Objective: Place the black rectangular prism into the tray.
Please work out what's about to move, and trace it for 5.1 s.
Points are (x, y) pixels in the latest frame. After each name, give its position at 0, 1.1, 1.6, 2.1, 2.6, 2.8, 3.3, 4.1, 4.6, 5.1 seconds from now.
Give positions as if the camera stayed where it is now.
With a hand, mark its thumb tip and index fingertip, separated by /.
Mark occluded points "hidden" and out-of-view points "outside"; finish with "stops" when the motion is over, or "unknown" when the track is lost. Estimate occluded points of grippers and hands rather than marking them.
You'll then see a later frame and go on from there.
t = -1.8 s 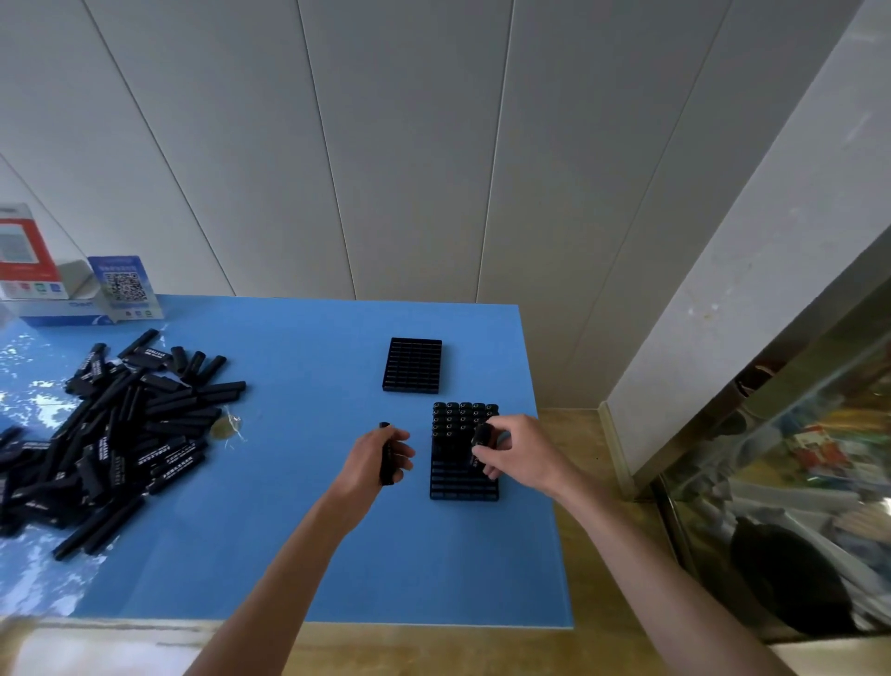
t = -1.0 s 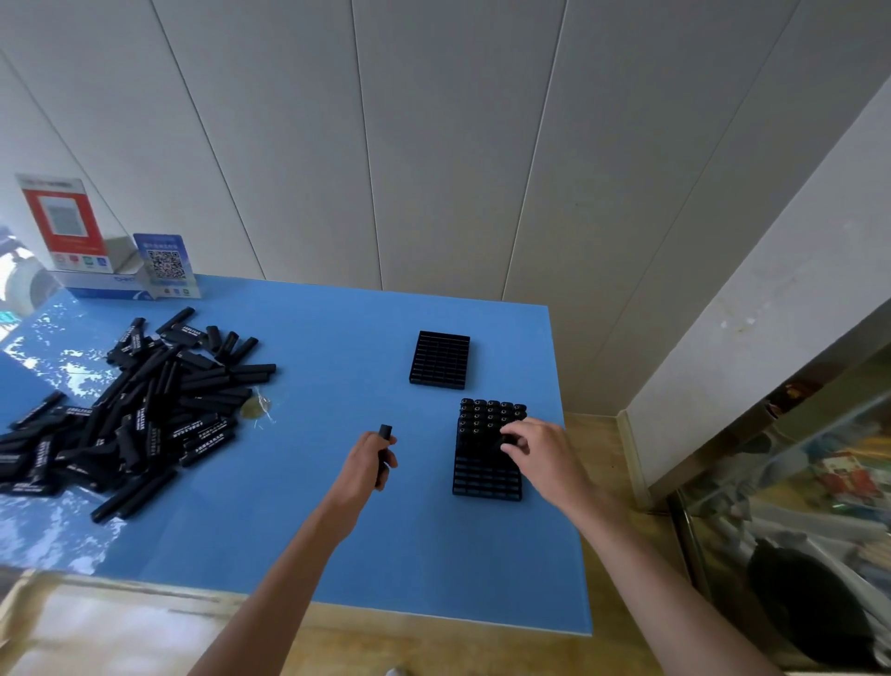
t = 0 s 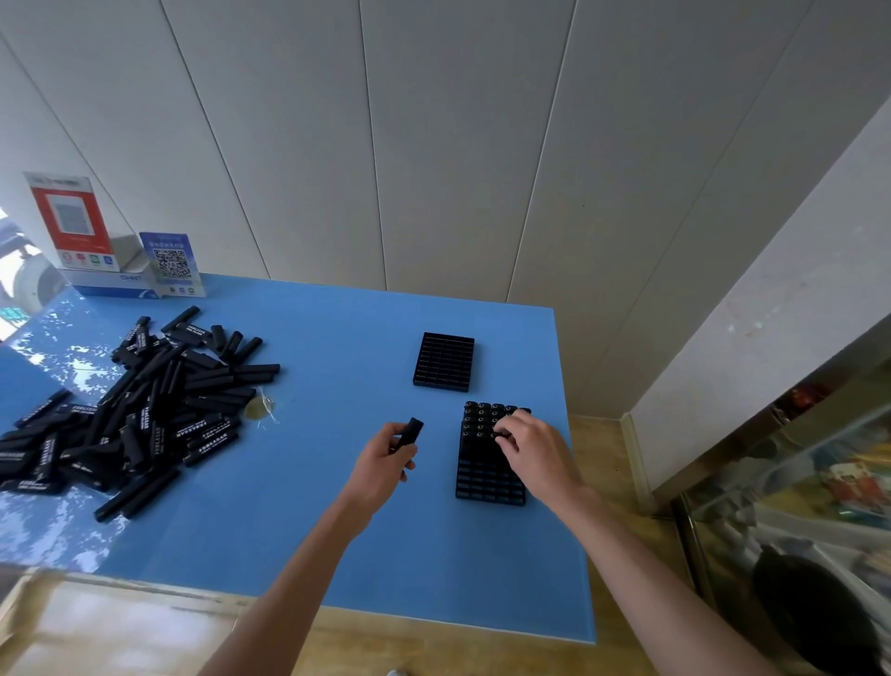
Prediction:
black rectangular prism: (406, 436) (494, 444) (520, 446) (503, 450) (516, 450) (518, 449) (512, 443) hidden hidden hidden
left hand: (408, 447)/(416, 436) (467, 437)/(470, 426) (427, 445)/(433, 431) (420, 450)/(427, 440) (419, 451)/(427, 441) (417, 450)/(424, 441) (424, 446)/(432, 438) (396, 448)/(401, 435) (249, 533)/(253, 510) outside
right hand: (499, 436)/(496, 430) (510, 467)/(508, 451) (515, 459)/(517, 435) (502, 443)/(520, 452) (510, 453)/(513, 444) (511, 452)/(517, 449) (506, 445)/(510, 439) (479, 431)/(470, 422) (446, 434)/(437, 423) (227, 524)/(230, 509)

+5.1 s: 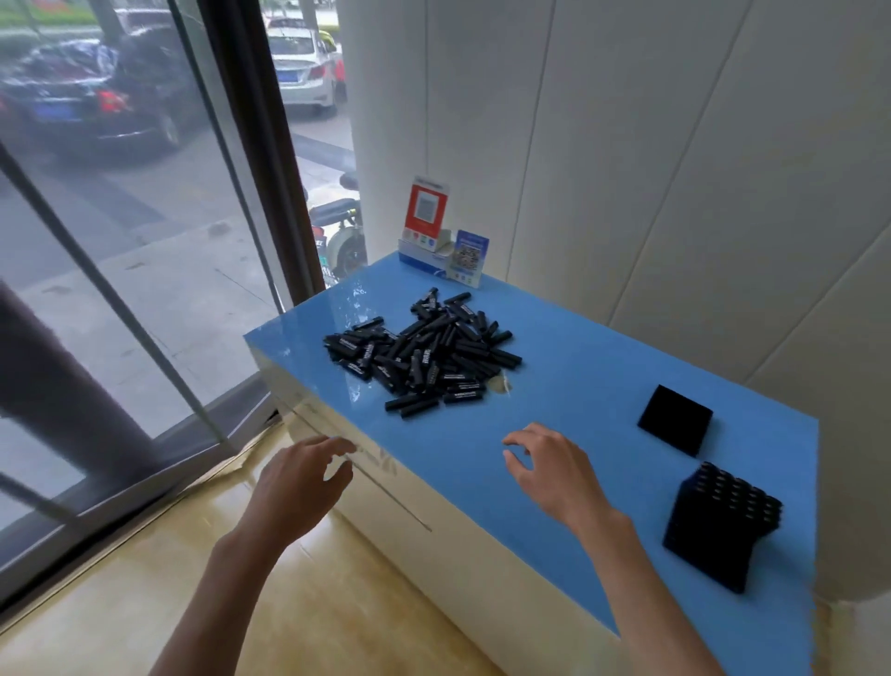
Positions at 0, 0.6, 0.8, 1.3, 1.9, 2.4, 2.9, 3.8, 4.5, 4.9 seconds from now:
bunch of black prisms: hidden hidden hidden hidden (345, 316) (346, 311) (360, 312) (364, 299) (350, 273) (337, 265)
small bunch of black prisms: hidden hidden hidden hidden hidden hidden (346, 354) (346, 354) (339, 350) (339, 331)
left hand: (347, 465)/(357, 453) (218, 400)/(230, 391) (228, 367)/(241, 361) (277, 281)/(287, 280) (328, 290)/(340, 292) (363, 317)/(372, 313) (362, 333)/(379, 321) (368, 319)/(367, 311) (367, 287)/(365, 294) (360, 280)/(358, 277)
right hand: (507, 445)/(503, 438) (362, 383)/(366, 381) (351, 354)/(355, 352) (369, 299)/(375, 299) (368, 321)/(374, 324) (373, 345)/(380, 349) (380, 353)/(387, 355) (370, 345)/(375, 349) (330, 350)/(350, 341) (335, 329)/(348, 327)

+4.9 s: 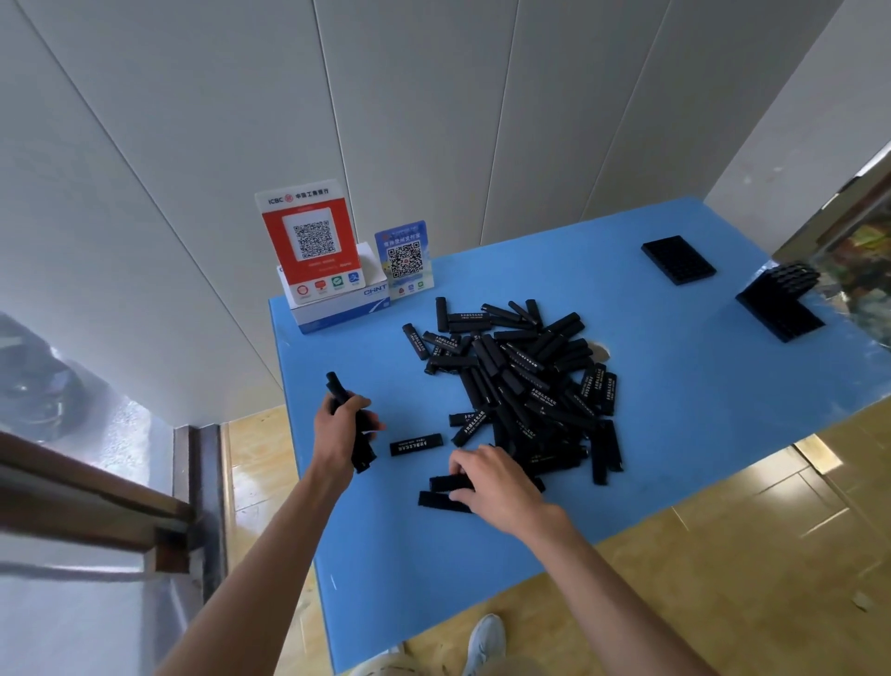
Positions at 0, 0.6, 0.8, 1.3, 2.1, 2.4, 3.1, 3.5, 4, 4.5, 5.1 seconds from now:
bunch of black prisms: (351, 422) (333, 449) (328, 453) (335, 442) (585, 467) (793, 497) outside outside outside (888, 314) (842, 321)
small bunch of black prisms: (454, 485) (425, 436) (420, 434) (434, 413) (731, 489) outside outside outside (887, 290) (850, 306) hidden
left hand: (366, 405)/(361, 404) (356, 426)/(347, 427) (354, 431)/(345, 431) (368, 420)/(360, 423) (598, 455)/(587, 449) (777, 485)/(770, 475) outside outside outside/(882, 299) (845, 296)/(842, 312) (803, 309)/(789, 321)
right hand: (449, 490)/(454, 468) (441, 452)/(430, 431) (416, 452)/(426, 438) (419, 419)/(430, 430) (715, 481)/(721, 492) outside outside outside (878, 291)/(867, 291) (852, 295)/(845, 305) (857, 281)/(855, 271)

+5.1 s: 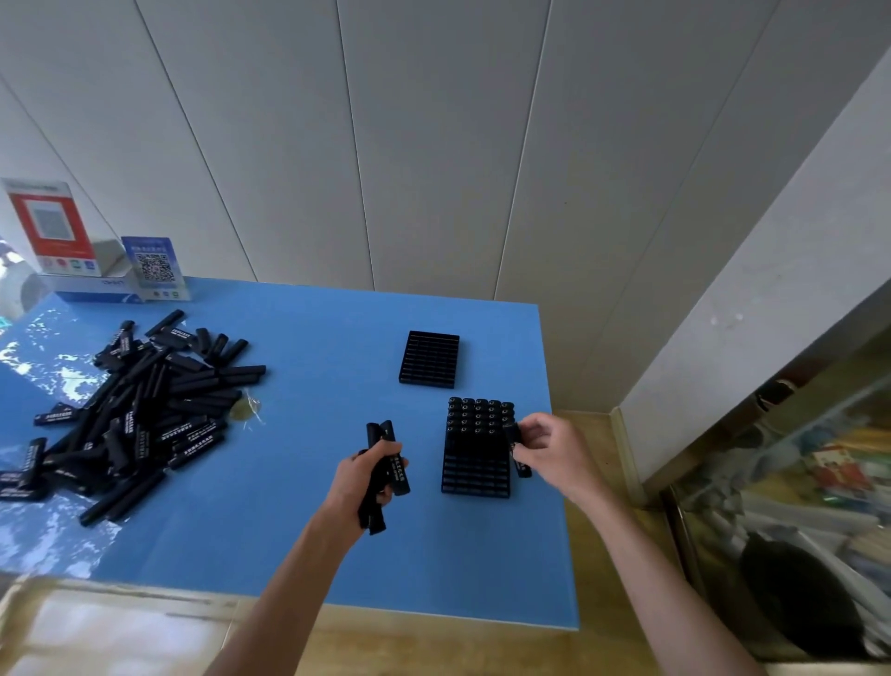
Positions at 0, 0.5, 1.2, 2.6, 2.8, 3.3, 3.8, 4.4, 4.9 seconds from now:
bunch of black prisms: (381, 474) (367, 477) (376, 478) (376, 477) (357, 477) (353, 472) (354, 473) (382, 468) (388, 471)
black rectangular prism: hidden hidden hidden (437, 458) (459, 440) (453, 444) (453, 441) hidden hidden
black rectangular prism: hidden hidden hidden hidden hidden hidden hidden (410, 440) (441, 451)
left hand: (401, 449)/(400, 459) (387, 451)/(386, 462) (395, 453)/(392, 464) (406, 458)/(400, 465) (375, 459)/(377, 464) (371, 457)/(371, 458) (377, 456)/(373, 458) (411, 454)/(404, 460) (426, 460)/(415, 463)
right hand: (514, 450)/(514, 436) (514, 443)/(514, 436) (511, 442)/(512, 429) (448, 442)/(451, 436) (464, 440)/(463, 430) (454, 445)/(452, 435) (454, 439)/(455, 435) (447, 427)/(439, 409) (458, 454)/(458, 443)

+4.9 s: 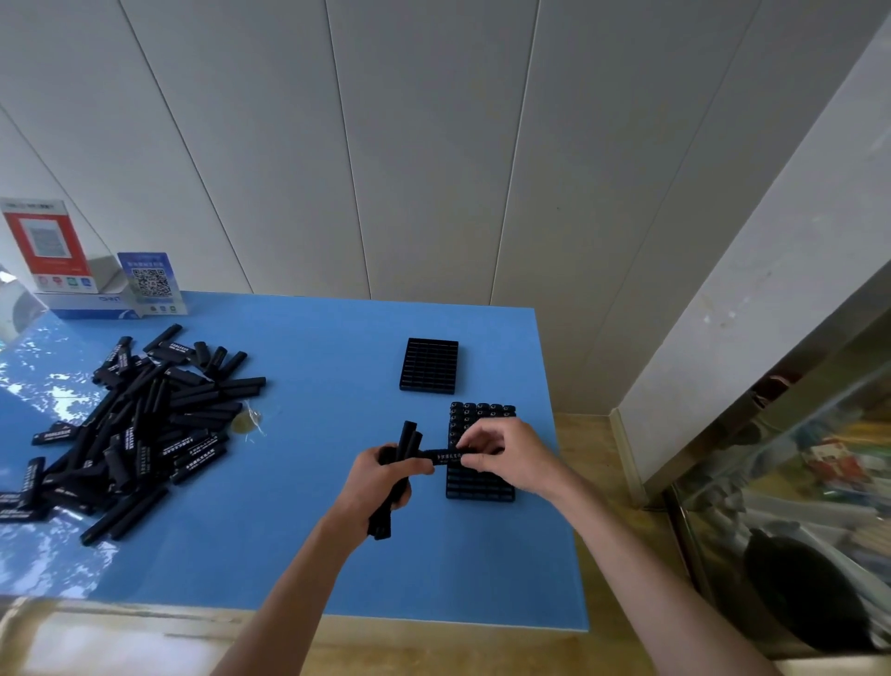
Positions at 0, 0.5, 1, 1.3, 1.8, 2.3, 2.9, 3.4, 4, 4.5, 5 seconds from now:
bunch of black prisms: (393, 478) (386, 481) (370, 484) (368, 485) (373, 482) (378, 482) (393, 481) (387, 487) (378, 489) stops
black rectangular prism: (445, 456) (472, 448) (478, 449) (485, 446) (471, 445) (473, 445) hidden hidden hidden hidden hidden
black rectangular prism: hidden hidden hidden hidden (393, 461) (400, 460) (456, 475) (496, 447) stops
left hand: (431, 465)/(419, 469) (418, 456)/(411, 461) (394, 458)/(392, 466) (392, 461)/(388, 471) (403, 461)/(396, 465) (407, 468)/(399, 468) (434, 462)/(421, 463) (428, 458)/(407, 468) (417, 460)/(394, 471) (417, 461)/(392, 474) (409, 471)/(394, 475)
right hand: (463, 458)/(462, 447) (471, 464)/(473, 446) (480, 453)/(481, 440) (483, 452)/(480, 441) (475, 448)/(472, 441) (476, 444)/(468, 439) (468, 485)/(468, 466) (491, 460)/(495, 453) (496, 454)/(493, 453) (498, 457)/(501, 449) (493, 452)/(490, 440)

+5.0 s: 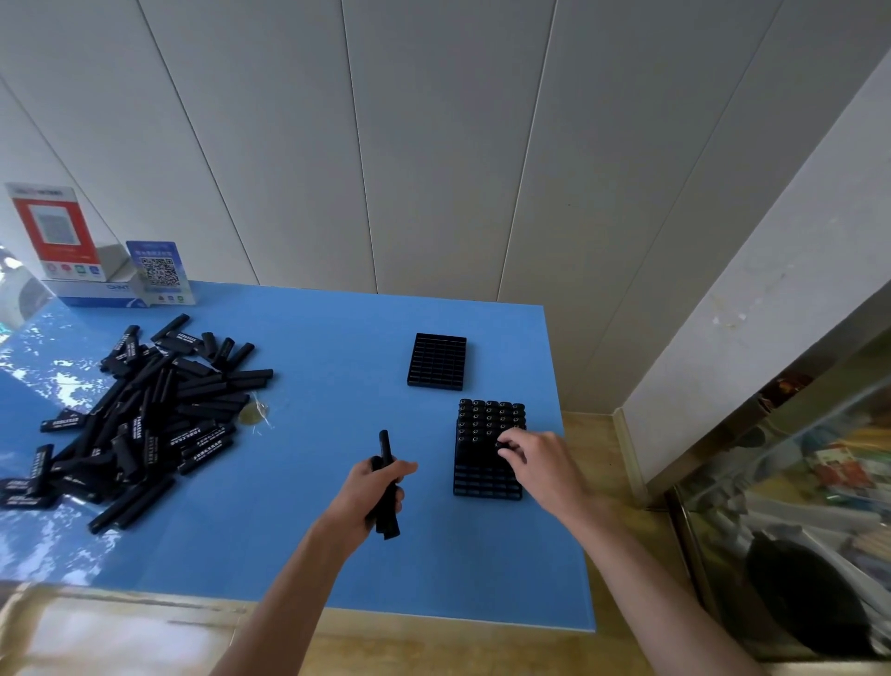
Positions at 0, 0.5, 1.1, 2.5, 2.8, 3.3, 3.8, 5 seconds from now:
bunch of black prisms: (386, 486) (386, 485) (405, 488) (389, 500) (392, 498) (397, 489) (402, 487) (418, 483)
black rectangular prism: hidden hidden (429, 454) (497, 436) (504, 433) (516, 448) (508, 446) hidden
left hand: (418, 467)/(402, 471) (415, 458)/(407, 470) (436, 466)/(439, 468) (430, 473)/(413, 477) (429, 475)/(410, 482) (423, 450)/(415, 461) (423, 462)/(428, 467) (457, 463)/(450, 468)
right hand: (501, 450)/(499, 438) (498, 447)/(494, 437) (485, 428)/(476, 419) (491, 437)/(486, 436) (501, 431)/(502, 423) (517, 453)/(514, 443) (507, 448)/(503, 436) (465, 481)/(456, 454)

